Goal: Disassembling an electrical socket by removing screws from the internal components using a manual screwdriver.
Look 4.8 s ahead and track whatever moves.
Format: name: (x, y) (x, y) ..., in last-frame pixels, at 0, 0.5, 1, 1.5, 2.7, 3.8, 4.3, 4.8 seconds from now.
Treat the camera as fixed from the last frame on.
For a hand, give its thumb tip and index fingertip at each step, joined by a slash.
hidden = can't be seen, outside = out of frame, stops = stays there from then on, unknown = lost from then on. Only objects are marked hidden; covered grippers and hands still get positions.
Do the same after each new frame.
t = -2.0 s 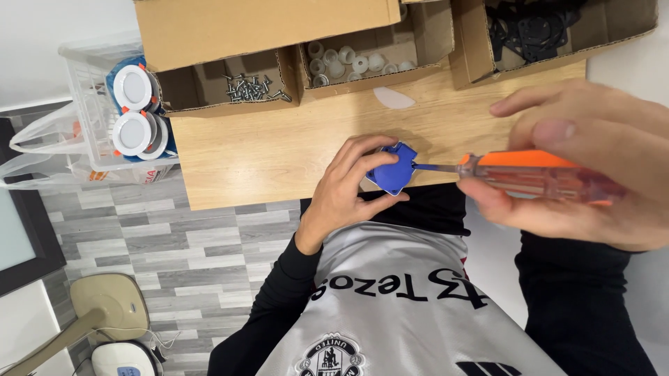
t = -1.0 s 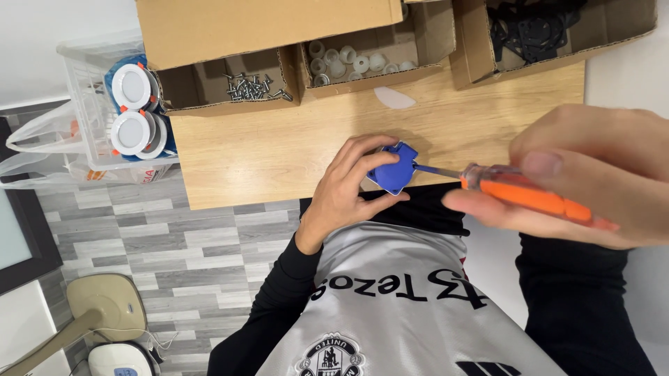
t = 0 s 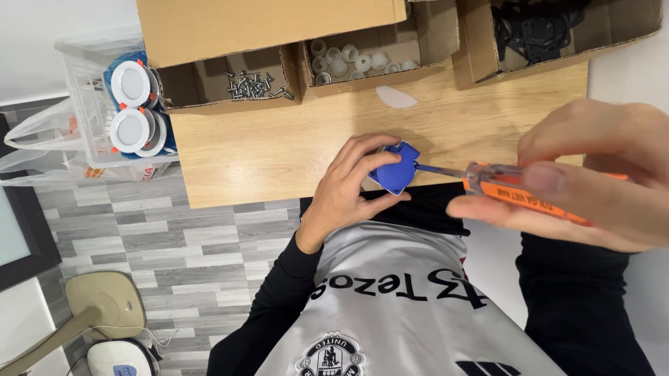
orange-handled screwdriver: (504, 187) (506, 198) (536, 149) (437, 101) (466, 115) (553, 197) (560, 170) (571, 185)
blue electrical socket: (394, 169) (395, 170) (389, 159) (393, 155) (396, 158) stops
small silver screw: hidden hidden hidden hidden (276, 97) (333, 177) (352, 179) (414, 211)
left hand: (412, 198)/(399, 156) (413, 200)/(399, 158) (408, 184)/(387, 149) (406, 186)/(387, 144) (332, 174)/(319, 142) (337, 176)/(335, 166) (348, 172)/(348, 170) (401, 201)/(415, 162)
right hand: (509, 184)/(557, 207) (530, 205)/(479, 185) (556, 181)/(561, 134) (461, 134)/(469, 74) (529, 153)/(527, 103) outside/(639, 192) (667, 194)/(642, 143) outside/(632, 127)

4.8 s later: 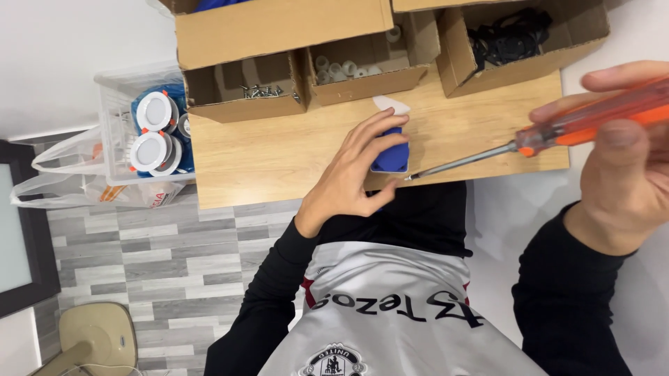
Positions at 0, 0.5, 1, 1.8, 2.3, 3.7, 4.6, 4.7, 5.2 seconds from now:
orange-handled screwdriver: (541, 137) (521, 131) (498, 129) (498, 146) (510, 150) (494, 140) (496, 151) (497, 143) (499, 150)
small silver screw: (408, 179) (413, 165) (416, 164) stops
right hand: (626, 121)/(586, 86) (561, 128)/(656, 54) (470, 137)/(556, 66) (496, 169)/(554, 88) (466, 141)/(579, 121) (475, 163)/(538, 83) (512, 159)/(547, 91) (493, 161)/(544, 88) (463, 181)/(533, 103)

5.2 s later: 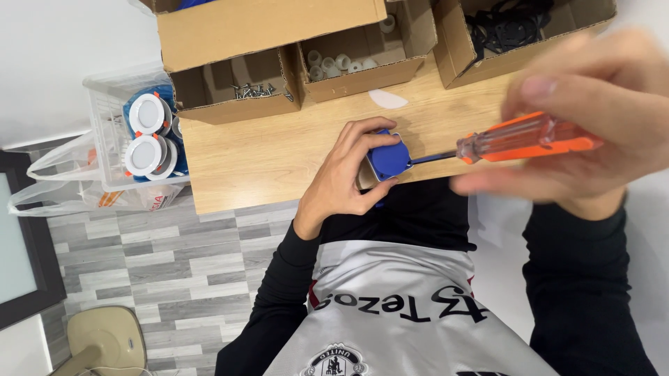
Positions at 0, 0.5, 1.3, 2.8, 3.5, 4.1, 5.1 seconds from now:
orange-handled screwdriver: (493, 143) (488, 150) (488, 148) (475, 111) (482, 82) (320, 65) (405, 83)
blue electrical socket: (388, 157) (387, 158) (387, 158) (390, 151) (395, 155) (393, 143) (396, 145)
small silver screw: (410, 163) (409, 163) (409, 162) (410, 146) hidden hidden hidden
left hand: (397, 178)/(397, 140) (397, 178)/(397, 141) (397, 178)/(396, 141) (408, 186)/(391, 133) (402, 186)/(384, 137) (394, 155)/(378, 116) (391, 176)/(367, 124)
right hand: (457, 177)/(528, 92) (512, 138)/(483, 133) (524, 151)/(522, 101) (436, 134)/(530, 42) (575, 92)/(542, 50) (334, 97)/(323, 65) (446, 95)/(466, 59)

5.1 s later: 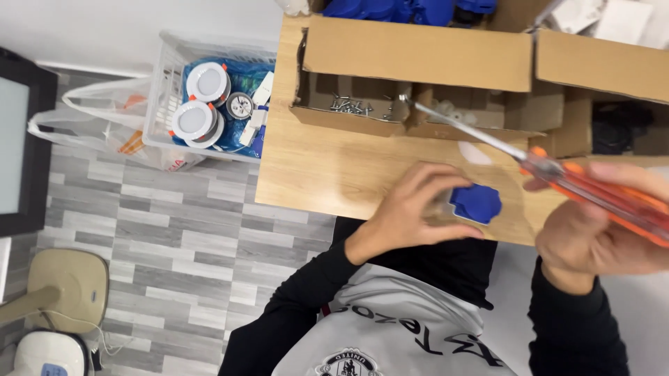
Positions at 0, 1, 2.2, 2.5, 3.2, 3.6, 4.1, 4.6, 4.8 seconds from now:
orange-handled screwdriver: (549, 171) (604, 274) outside outside (664, 254) (666, 250) outside (668, 261) (659, 262)
blue electrical socket: (475, 204) (475, 204) (476, 213) (474, 223) stops
small silver screw: (403, 98) (455, 217) (525, 261) (538, 253) (564, 263) (550, 257) (573, 267) (554, 259) (561, 264)
left hand: (475, 237)/(468, 183) (451, 219)/(457, 211) (473, 238)/(510, 222) (488, 248)/(507, 210) (490, 256)/(504, 209) stops
right hand: (595, 198)/(625, 175) outside outside outside (643, 254)/outside (593, 218)/outside (653, 287)/outside (576, 234)/outside (597, 262)/outside

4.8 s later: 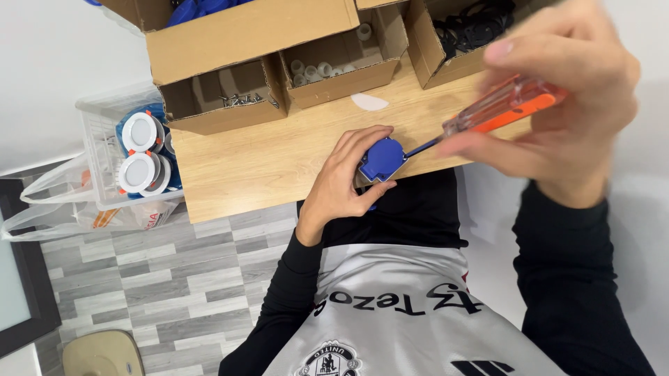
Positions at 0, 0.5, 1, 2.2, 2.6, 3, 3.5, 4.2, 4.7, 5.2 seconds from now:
orange-handled screwdriver: (476, 118) (476, 118) (483, 120) (475, 110) (466, 110) (483, 120) (475, 125) (478, 130) (473, 143) (460, 135)
right hand: (437, 142)/(502, 51) (461, 139)/(498, 55) (417, 141)/(504, 57) (481, 133)/(500, 25) (457, 127)/(489, 42) (419, 127)/(499, 56) (493, 144)/(510, 53) (417, 141)/(507, 65) (487, 161)/(513, 92) (445, 143)/(484, 94)

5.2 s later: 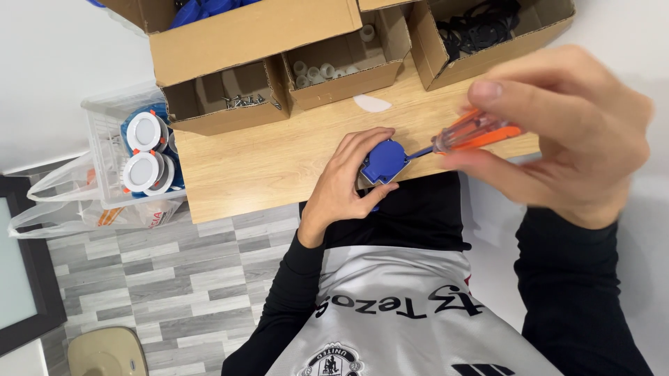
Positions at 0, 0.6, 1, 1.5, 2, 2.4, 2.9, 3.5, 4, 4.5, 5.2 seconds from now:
orange-handled screwdriver: (460, 136) (457, 114) (457, 114) (452, 85) (340, 72) (274, 63) (356, 62) (480, 128) (501, 147) (500, 150) (486, 167)
blue electrical socket: (384, 162) (382, 158) (379, 159) (381, 159) (385, 151) (384, 153) (373, 132) (373, 139) stops
small silver screw: (407, 158) (408, 148) (398, 145) hidden hidden hidden hidden hidden hidden hidden hidden
small silver screw: hidden hidden hidden hidden hidden hidden (238, 69) (325, 115) (358, 132) (370, 145) (358, 174)
left hand: (400, 185)/(392, 134) (404, 185)/(385, 131) (401, 180)/(379, 131) (398, 180)/(371, 133) (391, 167)/(365, 120) (380, 158)/(363, 119) (375, 158)/(351, 125) (407, 347)/(450, 340) (407, 374)/(465, 368) (388, 243)/(384, 226) (357, 174)/(356, 164)
right hand: (445, 144)/(484, 95) (442, 126)/(486, 62) (457, 117)/(514, 40) (548, 100)/(517, 45) (387, 72)/(372, 36) (295, 85)/(278, 51) (391, 84)/(383, 27) (563, 142)/(597, 113) (576, 153)/(593, 137) (575, 151)/(581, 136) (552, 160)/(561, 147)

